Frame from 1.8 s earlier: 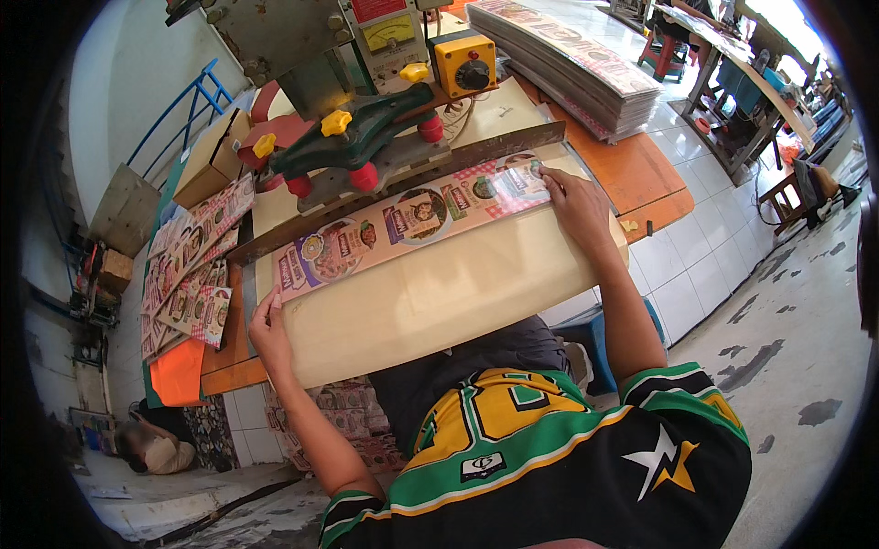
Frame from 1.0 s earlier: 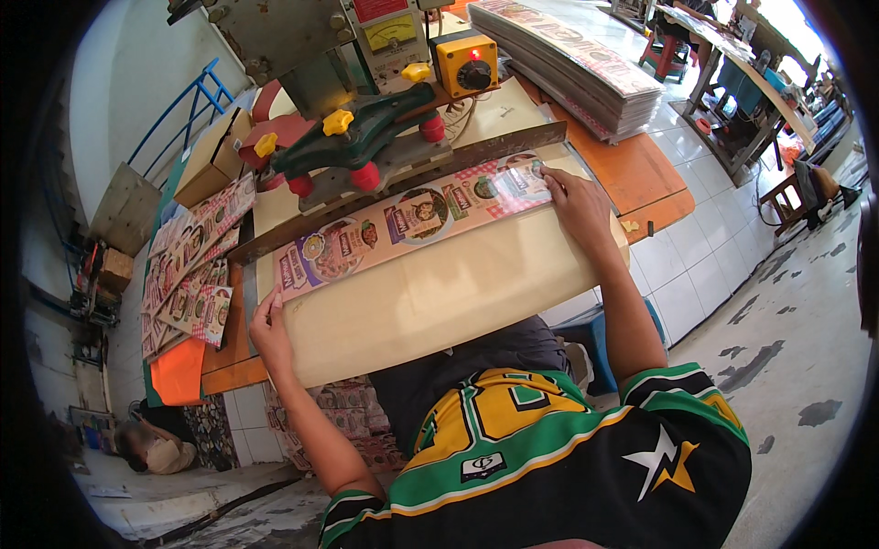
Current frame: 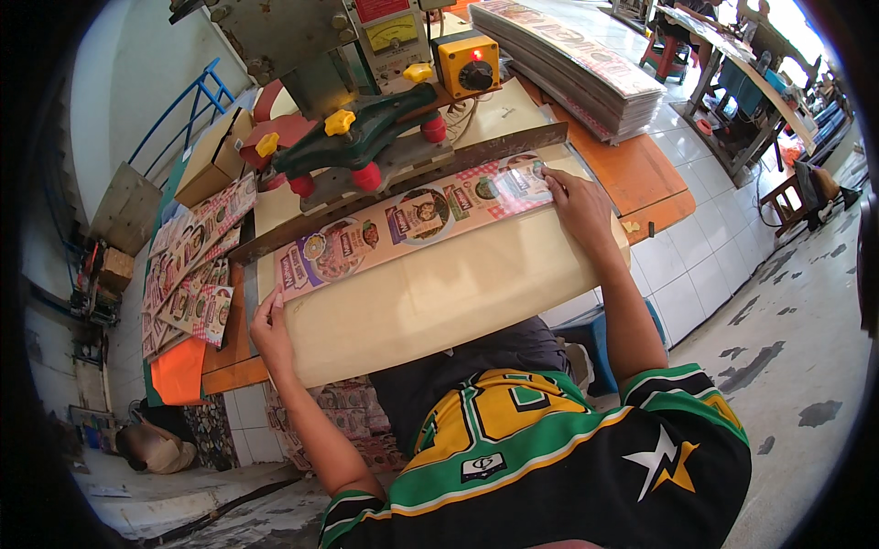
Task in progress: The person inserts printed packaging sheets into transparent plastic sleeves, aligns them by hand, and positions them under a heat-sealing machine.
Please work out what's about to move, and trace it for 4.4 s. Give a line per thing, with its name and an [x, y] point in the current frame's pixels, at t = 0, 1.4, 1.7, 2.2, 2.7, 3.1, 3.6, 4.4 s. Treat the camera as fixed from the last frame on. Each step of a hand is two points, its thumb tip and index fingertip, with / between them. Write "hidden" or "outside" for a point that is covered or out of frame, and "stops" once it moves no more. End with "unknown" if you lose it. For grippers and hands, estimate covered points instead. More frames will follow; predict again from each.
printed packaging sheet in clear plastic sleeve: [411, 220] [406, 217] [404, 215] [401, 213] [401, 211] [397, 215] [387, 235] [402, 220]
left hand: [278, 296]/[278, 287] [276, 275]/[275, 264] [272, 268]/[271, 255] [268, 262]/[268, 245] [268, 266]/[269, 248] [266, 269]/[267, 250] [258, 293]/[257, 274] [271, 271]/[270, 253]
right hand: [551, 180]/[550, 173] [533, 162]/[531, 151] [532, 162]/[529, 152] [536, 161]/[531, 152] [534, 160]/[531, 152] [531, 164]/[527, 155] [511, 180]/[508, 171] [533, 171]/[531, 160]

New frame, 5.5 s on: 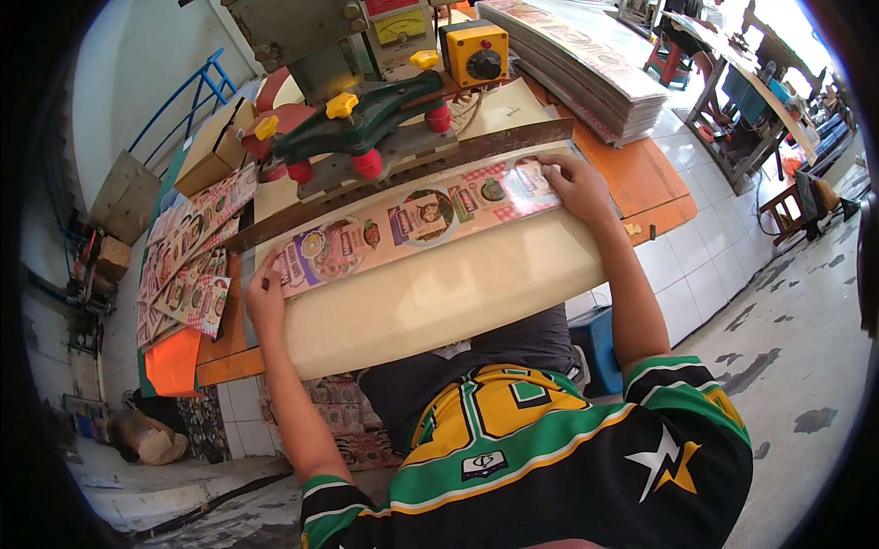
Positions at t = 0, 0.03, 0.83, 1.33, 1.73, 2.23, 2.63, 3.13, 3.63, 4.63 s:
printed packaging sheet in clear plastic sleeve: [409, 221] [409, 221] [398, 224] [389, 227] [389, 227] [386, 234] [387, 236] [389, 239] [389, 239] [447, 313]
left hand: [276, 269]/[273, 253] [276, 271]/[272, 254] [251, 297]/[229, 288] [245, 314]/[249, 315] [248, 313]/[253, 317] [247, 312]/[252, 319] [249, 314]/[253, 321] [248, 313]/[253, 323] [247, 312]/[253, 324] [269, 385]/[270, 373]
right hand: [548, 172]/[544, 159] [548, 171]/[545, 158] [565, 149]/[553, 161] [554, 147]/[549, 167] [553, 149]/[547, 164] [546, 151]/[537, 164] [544, 150]/[540, 169] [539, 156]/[541, 175] [535, 157]/[541, 177] [526, 193]/[517, 191]

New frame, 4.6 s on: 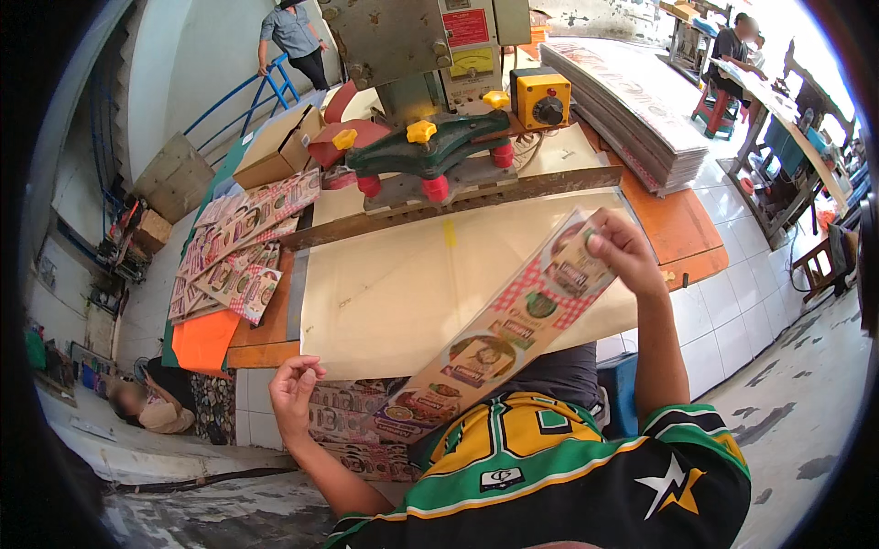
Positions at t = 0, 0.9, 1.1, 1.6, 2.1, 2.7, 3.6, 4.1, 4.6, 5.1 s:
printed packaging sheet in clear plastic sleeve: [503, 336] [484, 353] [486, 357] [482, 364] [466, 369] [450, 369] [541, 358] [600, 344] [607, 246] [595, 275]
left hand: [314, 371]/[315, 361] [476, 328]/[469, 327] [472, 325]/[474, 324] [468, 327]/[480, 320] [443, 333]/[457, 336] [356, 323]/[381, 331] [202, 389]/[204, 383] [187, 419]/[188, 408] [232, 364]/[222, 345] [329, 340]/[340, 324]
right hand: [592, 239]/[584, 236] [499, 354]/[498, 337] [497, 359]/[497, 338] [492, 368]/[481, 347] [481, 372]/[466, 351] [477, 376]/[462, 356] [663, 310]/[652, 301] [770, 236]/[759, 221] [763, 224]/[753, 199] [757, 230]/[747, 207]

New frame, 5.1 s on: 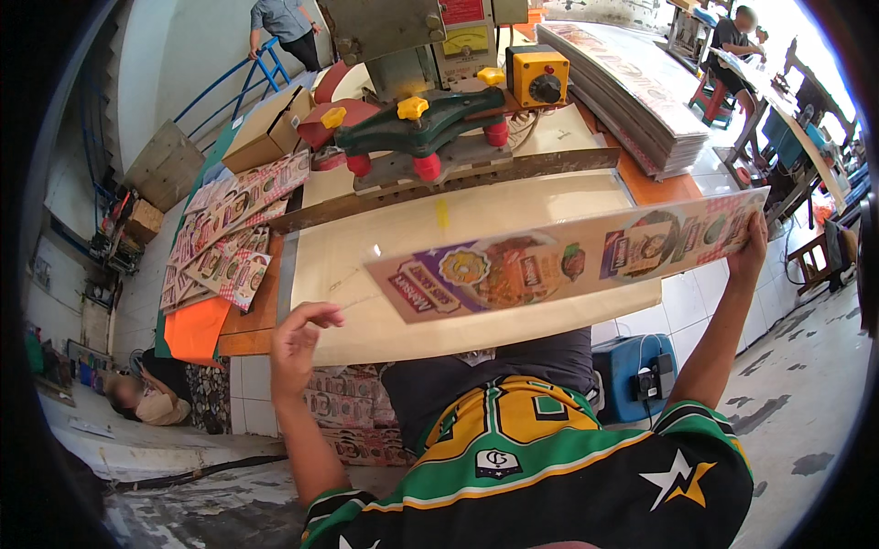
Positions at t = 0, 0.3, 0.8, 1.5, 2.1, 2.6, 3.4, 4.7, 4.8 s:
printed packaging sheet in clear plastic sleeve: [591, 257] [576, 301] [552, 291] [509, 301] [511, 331] [561, 329] [547, 293] [536, 281] [534, 280]
left hand: [318, 325]/[330, 307] [361, 333]/[374, 319] [345, 322]/[355, 323] [254, 323]/[274, 321] [244, 347]/[249, 339] [207, 399]/[215, 387] [205, 425]/[219, 426] [351, 408]/[356, 393] [359, 410]/[363, 391]
right hand: [756, 219]/[746, 195] [749, 221]/[738, 196] [751, 218]/[740, 193] [714, 265]/[706, 221] [684, 303]/[679, 284] [739, 274]/[734, 229] [740, 251]/[737, 214] [736, 236]/[730, 200] [734, 233]/[729, 198]

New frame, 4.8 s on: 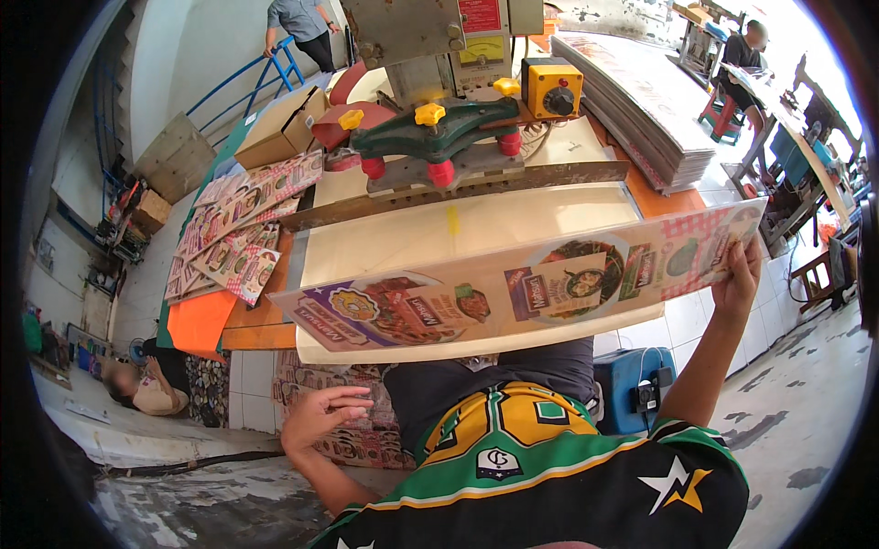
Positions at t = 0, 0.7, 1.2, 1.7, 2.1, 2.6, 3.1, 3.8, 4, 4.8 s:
printed packaging sheet in clear plastic sleeve: [540, 288] [435, 278] [404, 303] [410, 312] [409, 323] [403, 326] [413, 292] [499, 290] [498, 295] [490, 296]
left hand: [360, 409]/[365, 392] [337, 352]/[338, 326] [308, 348]/[309, 344] [311, 350]/[311, 341] [313, 347]/[317, 341] [304, 346]/[311, 339] [309, 325]/[312, 313] [284, 313]/[289, 298] [291, 310]/[294, 288] [314, 285]/[319, 292]
right hand: [737, 248]/[733, 213] [613, 261]/[601, 234] [594, 259]/[579, 265] [581, 274]/[559, 264] [577, 291]/[545, 271] [563, 303]/[537, 286] [592, 254]/[569, 248] [670, 227]/[658, 214] [666, 227]/[654, 215] [633, 235]/[618, 231]

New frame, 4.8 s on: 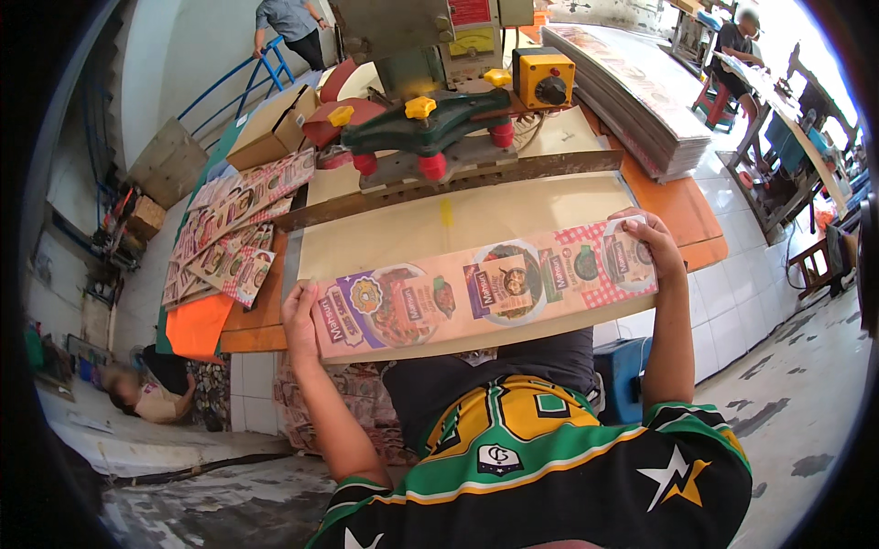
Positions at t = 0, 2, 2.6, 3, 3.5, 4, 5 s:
printed packaging sheet in clear plastic sleeve: [488, 288] [489, 292] [488, 296] [477, 261] [417, 273] [313, 298] [244, 202]
left hand: [311, 283]/[316, 289] [319, 290]/[319, 291] [314, 293]/[314, 292] [271, 308]/[300, 278] [357, 337]/[345, 304] [298, 339]/[280, 320] [232, 221]/[222, 217]
right hand: [631, 224]/[616, 220] [632, 233]/[616, 222] [633, 235]/[621, 225] [634, 216]/[620, 209] [577, 234]/[561, 230] [552, 254]/[539, 253] [555, 257]/[544, 258]

